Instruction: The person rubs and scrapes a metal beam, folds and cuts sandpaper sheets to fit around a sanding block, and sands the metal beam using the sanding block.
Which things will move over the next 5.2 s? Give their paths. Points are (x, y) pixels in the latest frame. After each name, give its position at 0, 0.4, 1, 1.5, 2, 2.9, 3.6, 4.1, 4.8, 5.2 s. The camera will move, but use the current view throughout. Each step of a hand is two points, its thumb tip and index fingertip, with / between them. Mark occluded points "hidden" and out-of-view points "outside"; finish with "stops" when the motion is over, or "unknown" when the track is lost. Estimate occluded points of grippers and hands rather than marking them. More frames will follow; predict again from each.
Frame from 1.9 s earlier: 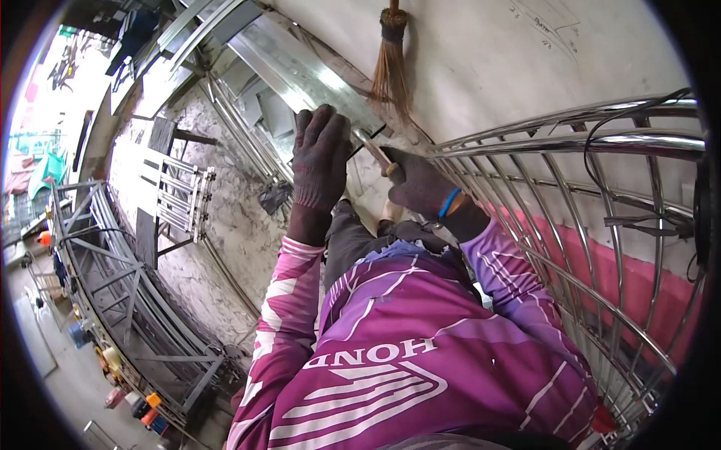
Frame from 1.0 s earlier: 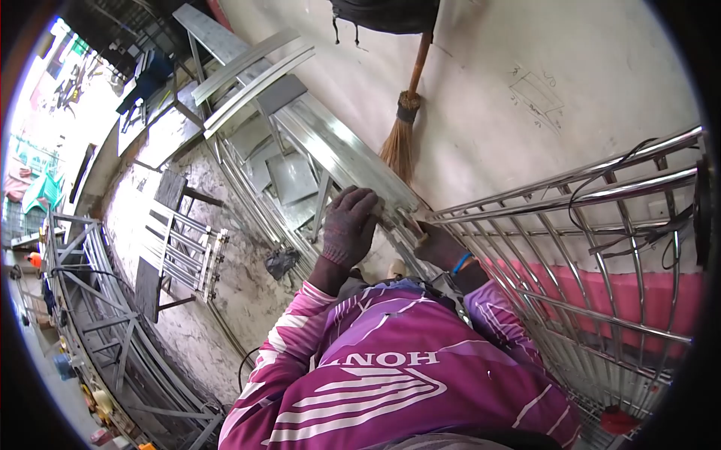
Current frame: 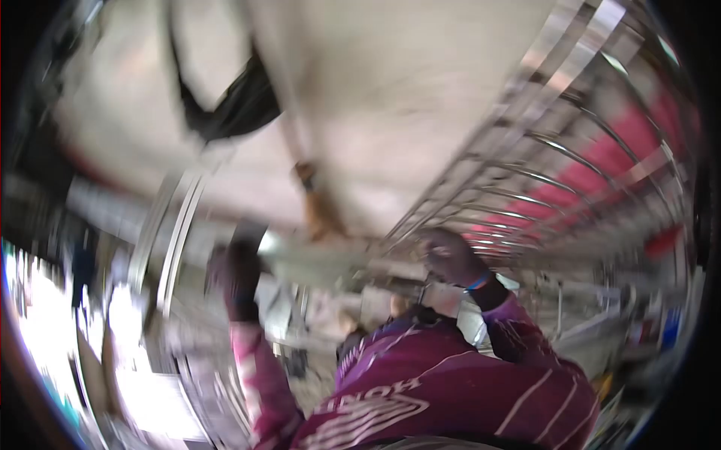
yellow-backed sandpaper sheet: hidden hidden hidden hidden hidden hidden (680, 189) (315, 280) (225, 313) (233, 298)
left hand: (253, 254)/(251, 257) (280, 225)/(282, 215) unknown
right hand: (428, 256)/(418, 236) (623, 160)/(633, 134) unknown

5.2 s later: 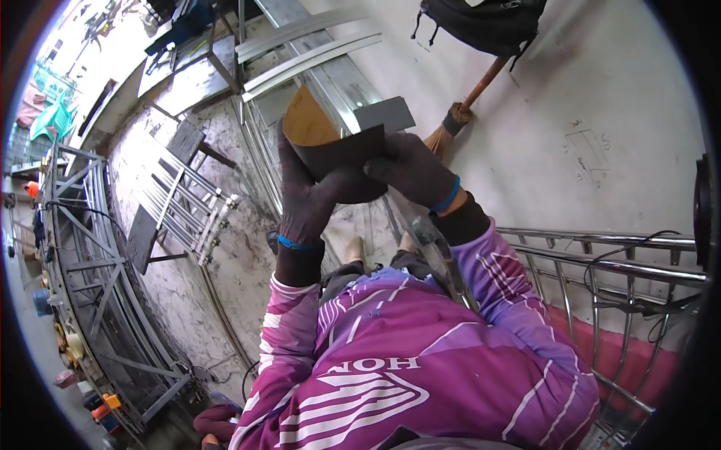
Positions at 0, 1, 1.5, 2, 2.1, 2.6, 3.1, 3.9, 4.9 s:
yellow-backed sandpaper sheet: (329, 141) (338, 164) (333, 174) (334, 176) (335, 176) (336, 178) (340, 181) (351, 190) (370, 196)
left hand: (348, 171)/(296, 120) (326, 163)/(321, 143) (323, 169)/(317, 156) (324, 172)/(319, 161) (324, 171)/(320, 161) (326, 172)/(321, 161) (325, 174)/(322, 159) (306, 174)/(302, 167) (328, 173)/(330, 186)
right hand: (367, 169)/(354, 146) (360, 146)/(359, 141) (356, 146)/(361, 152) (358, 146)/(365, 154) (360, 146)/(367, 154) (363, 150)/(369, 153) (369, 153)/(372, 145) (386, 159)/(388, 155) (406, 161)/(408, 166)

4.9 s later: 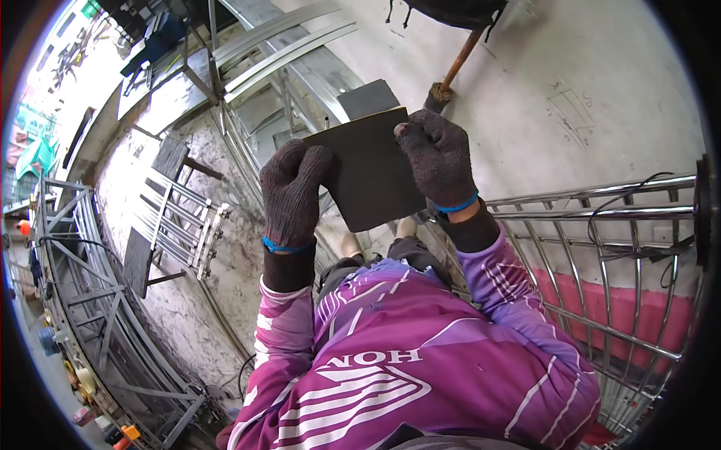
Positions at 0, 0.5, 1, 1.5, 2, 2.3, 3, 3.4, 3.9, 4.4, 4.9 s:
yellow-backed sandpaper sheet: (366, 169) (365, 165) (356, 154) (362, 159) (366, 143) (361, 144) (361, 126) (363, 119) (365, 112) (362, 108) (360, 134)
left hand: (321, 151)/(324, 164) (320, 149)/(325, 166) (302, 133)/(307, 149) (313, 139)/(318, 156) (322, 130)/(334, 146) (322, 140)/(331, 154) (337, 152)/(343, 161) (348, 157)/(353, 166) (355, 173)/(354, 175) (342, 157)/(347, 145) (336, 127)/(308, 106)
right hand: (398, 130)/(400, 136) (390, 120)/(397, 130) (383, 123)/(380, 121) (390, 126)/(391, 128) (398, 110)/(393, 104) (391, 110)/(389, 101) (397, 95)/(394, 91) (399, 87)/(396, 83) (401, 83)/(398, 73) (400, 89)/(396, 81) (373, 133)/(368, 113)

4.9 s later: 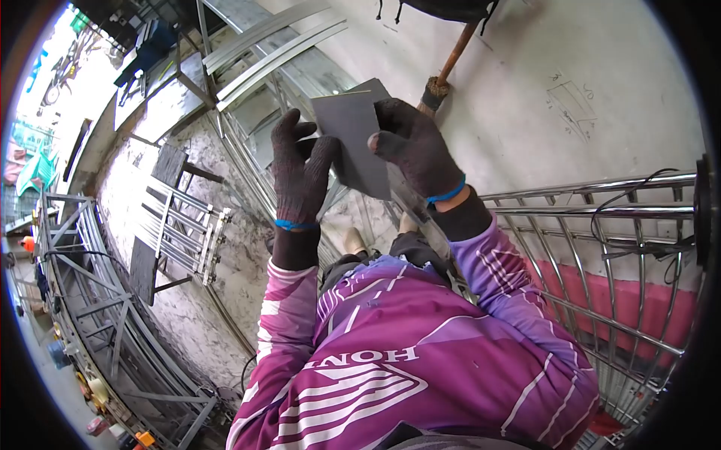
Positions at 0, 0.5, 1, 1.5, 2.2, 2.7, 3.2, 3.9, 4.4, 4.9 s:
yellow-backed sandpaper sheet: (353, 141) (336, 139) (327, 138) (346, 110) (334, 113) (334, 118) (327, 140) (342, 175) (350, 180) (360, 187)
left hand: (329, 135)/(299, 113) (373, 192)/(301, 110) (288, 186)/(293, 136) (274, 134)/(223, 105) (337, 151)/(267, 86) (334, 157)/(281, 97) (314, 151)/(274, 109) (297, 155)/(286, 126) (283, 162)/(266, 126) (316, 169)/(289, 130)
right hand: (365, 141)/(360, 119) (354, 187)/(342, 103) (387, 146)/(344, 116) (446, 124)/(392, 97) (376, 140)/(354, 87) (367, 140)/(354, 73) (352, 145)/(342, 101) (351, 145)/(356, 129) (354, 160)/(348, 121) (375, 153)/(371, 133)

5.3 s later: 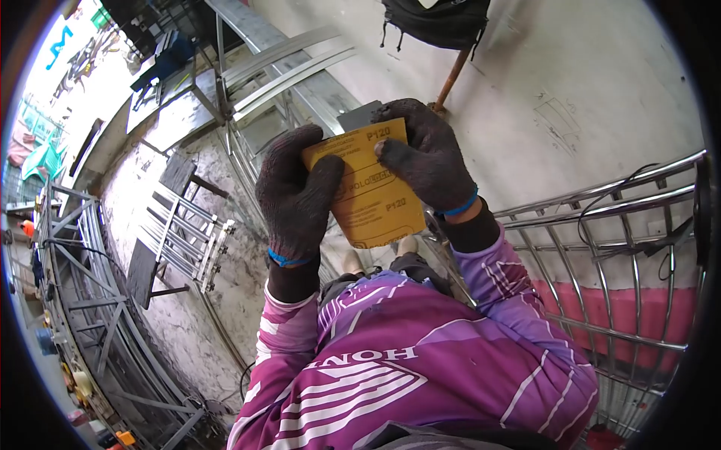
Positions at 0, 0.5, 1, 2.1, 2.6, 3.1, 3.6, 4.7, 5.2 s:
yellow-backed sandpaper sheet: (366, 182) (363, 180) (359, 174) (364, 172) (366, 158) (364, 149) (368, 142) (375, 137) (378, 132)
left hand: (333, 160)/(312, 133) (331, 156)/(309, 135) (331, 152)/(310, 133) (315, 136)/(322, 145) (327, 148)/(339, 156) (337, 156)/(345, 159) (343, 165)/(347, 168) (349, 168)/(355, 172) (357, 177)/(362, 180)
right hand: (375, 147)/(373, 120) (374, 146)/(372, 114) (372, 141)/(369, 112) (373, 132)/(367, 107) (384, 116)/(381, 91) (387, 107)/(386, 83) (393, 100)/(394, 79) (400, 98)/(400, 77) (405, 94)/(408, 70)

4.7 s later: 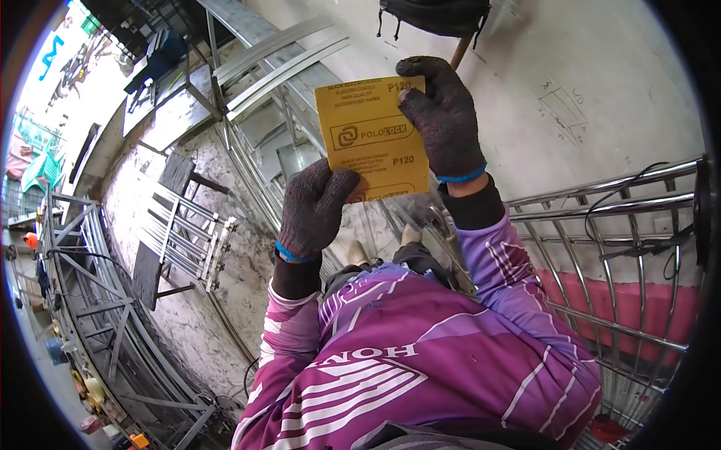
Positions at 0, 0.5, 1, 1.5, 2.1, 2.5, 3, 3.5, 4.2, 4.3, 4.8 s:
yellow-backed sandpaper sheet: (374, 137) (378, 132) (341, 110) (364, 155) (330, 155) (340, 159) (384, 198) (371, 178) (374, 150) (354, 144) (436, 135)
left hand: (348, 172)/(354, 175) (357, 180)/(362, 182) (334, 157)/(341, 162) (295, 137)/(329, 115) (304, 148)/(311, 141) (301, 141)/(265, 108) (366, 161)/(364, 150) (335, 142)/(336, 135) (299, 133)/(303, 124) (297, 125)/(303, 116) (375, 89)/(352, 23)
right hand: (401, 94)/(400, 72) (406, 90)/(409, 64) (389, 123)/(394, 94) (406, 124)/(382, 102) (380, 143)/(355, 105) (364, 126)/(350, 116) (373, 147)/(366, 137) (372, 125)/(362, 120) (410, 87)/(390, 41) (415, 87)/(415, 31) (470, 127)/(461, 96)

